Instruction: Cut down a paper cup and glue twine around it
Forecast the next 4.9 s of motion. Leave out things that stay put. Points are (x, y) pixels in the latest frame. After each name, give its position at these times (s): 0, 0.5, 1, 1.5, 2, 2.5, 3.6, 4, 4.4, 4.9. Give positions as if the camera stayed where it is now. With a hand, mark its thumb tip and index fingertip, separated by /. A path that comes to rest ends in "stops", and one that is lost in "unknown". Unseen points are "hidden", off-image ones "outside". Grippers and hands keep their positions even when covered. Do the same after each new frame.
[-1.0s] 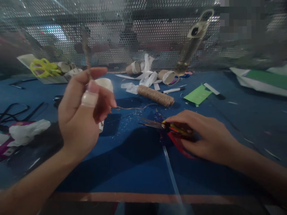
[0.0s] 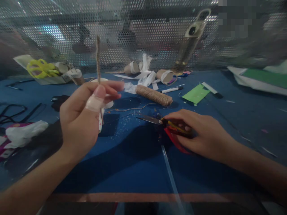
red-handled scissors: (164, 123) (162, 125) (163, 126) (162, 126) (172, 121) (177, 120) (181, 121) (185, 111) (181, 116) (178, 130)
white printed paper cup: (100, 121) (100, 121) (100, 121) (109, 122) (116, 123) (137, 124) (145, 125) (145, 125) (141, 122) (139, 122)
short stiff piece of twine: hidden (128, 103) (124, 124) (122, 109) stops
left hand: (105, 86)/(116, 94) (130, 109)/(133, 110) (124, 111)/(115, 119) (103, 116)/(103, 112) (121, 107)/(126, 106) (138, 134)/(141, 110) (147, 155)/(153, 105) (147, 156)/(152, 101) (149, 145)/(149, 109) (152, 135)/(146, 112)
right hand: (176, 130)/(163, 121) (175, 132)/(161, 123) (173, 133)/(160, 123) (173, 132)/(160, 124) (174, 129)/(164, 116) (174, 127)/(169, 112) (166, 135)/(167, 116) (176, 116)/(176, 104) (171, 122)/(169, 110) (165, 139)/(172, 128)

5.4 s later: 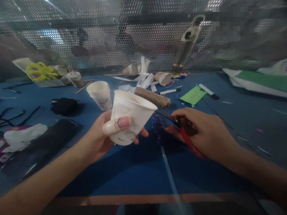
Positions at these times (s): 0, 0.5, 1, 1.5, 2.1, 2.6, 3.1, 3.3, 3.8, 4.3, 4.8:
red-handled scissors: (178, 122) (176, 121) (176, 117) (176, 114) (176, 130) (174, 136) (175, 140) (176, 140) (176, 141) (176, 141) (178, 145)
white printed paper cup: (131, 117) (135, 123) (133, 117) (125, 112) (137, 123) (140, 127) (141, 129) (142, 129) (142, 130) (143, 130) (145, 133)
left hand: (134, 116)/(145, 114) (133, 119)/(153, 121) (131, 113)/(150, 115) (124, 104)/(139, 105) (148, 135)/(146, 119) (150, 146)/(144, 122) (153, 150)/(151, 126) (156, 150)/(152, 126) (153, 150)/(150, 125) (158, 147)/(150, 126) (158, 155)/(152, 125)
right hand: (166, 127)/(170, 120) (171, 124)/(172, 114) (177, 119)/(177, 109) (179, 116)/(177, 108) (165, 139)/(167, 122) (162, 146)/(165, 127) (164, 154)/(169, 137) (165, 154)/(172, 140) (164, 165)/(172, 139) (164, 167)/(177, 145) (170, 173)/(176, 148)

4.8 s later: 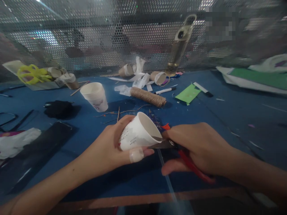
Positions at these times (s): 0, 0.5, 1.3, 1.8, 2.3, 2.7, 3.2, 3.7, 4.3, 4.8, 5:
left hand: (151, 155)/(146, 125) (150, 153)/(146, 127) (154, 150)/(145, 128) (157, 149)/(143, 127) (159, 149)/(145, 128) (155, 166)/(154, 139) (157, 160)/(155, 135) (156, 158)/(155, 131) (156, 163)/(155, 130) (158, 156)/(153, 130) (156, 158)/(151, 129)
right hand: (162, 173)/(171, 147) (161, 175)/(172, 146) (156, 177)/(173, 147) (157, 177)/(171, 146) (159, 177)/(173, 147) (162, 179)/(176, 151) (162, 182)/(172, 148) (161, 185)/(177, 150) (164, 184)/(179, 152) (162, 182)/(178, 150) (162, 182)/(178, 150)

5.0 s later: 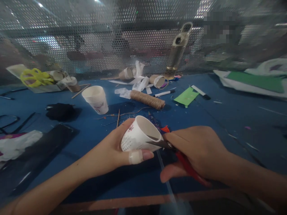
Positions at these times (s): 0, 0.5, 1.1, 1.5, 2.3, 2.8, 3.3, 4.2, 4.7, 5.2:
white printed paper cup: (139, 135) (141, 135) (142, 135) (139, 139) (140, 134) (139, 134) (140, 134) (137, 141) (138, 140) (139, 138)
left hand: (154, 159)/(150, 131) (159, 155)/(150, 131) (158, 155)/(148, 126) (152, 169)/(155, 140) (155, 162)/(149, 130) (153, 161)/(147, 127) (152, 154)/(146, 126) (149, 155)/(150, 141) (151, 155)/(152, 138) (155, 160)/(153, 136)
right hand: (159, 181)/(176, 152) (158, 181)/(172, 151) (157, 176)/(172, 150) (160, 180)/(175, 152) (157, 179)/(172, 149) (156, 180)/(172, 150) (156, 178)/(170, 149) (162, 189)/(175, 154) (160, 186)/(176, 154) (158, 184)/(176, 154)

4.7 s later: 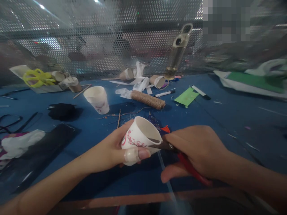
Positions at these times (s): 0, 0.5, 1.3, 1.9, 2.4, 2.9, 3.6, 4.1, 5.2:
left hand: (151, 152)/(152, 136) (155, 157)/(153, 134) (156, 154)/(149, 130) (156, 153)/(150, 129) (154, 152)/(147, 124) (157, 152)/(145, 123) (156, 151)/(144, 121) (155, 151)/(142, 120) (159, 157)/(152, 131)
right hand: (161, 182)/(176, 152) (159, 180)/(176, 152) (157, 176)/(173, 152) (157, 179)/(172, 151) (156, 177)/(170, 150) (156, 177)/(170, 151) (155, 176)/(170, 153) (156, 176)/(168, 151) (159, 186)/(171, 149)

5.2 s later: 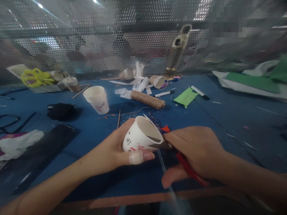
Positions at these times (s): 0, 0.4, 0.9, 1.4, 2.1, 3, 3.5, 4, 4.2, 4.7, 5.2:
left hand: (160, 157)/(152, 131) (159, 161)/(153, 130) (160, 159)/(150, 128) (154, 151)/(147, 124) (157, 152)/(144, 122) (154, 150)/(140, 120) (152, 164)/(154, 141) (154, 162)/(153, 133) (155, 159)/(148, 129) (158, 155)/(147, 127) (160, 155)/(147, 129)
right hand: (160, 186)/(171, 149) (157, 162)/(174, 151) (158, 172)/(170, 146) (157, 174)/(168, 143) (160, 172)/(176, 150) (154, 169)/(170, 150) (160, 180)/(172, 151) (157, 175)/(173, 151) (159, 182)/(171, 150) (155, 179)/(170, 150) (159, 177)/(173, 151)

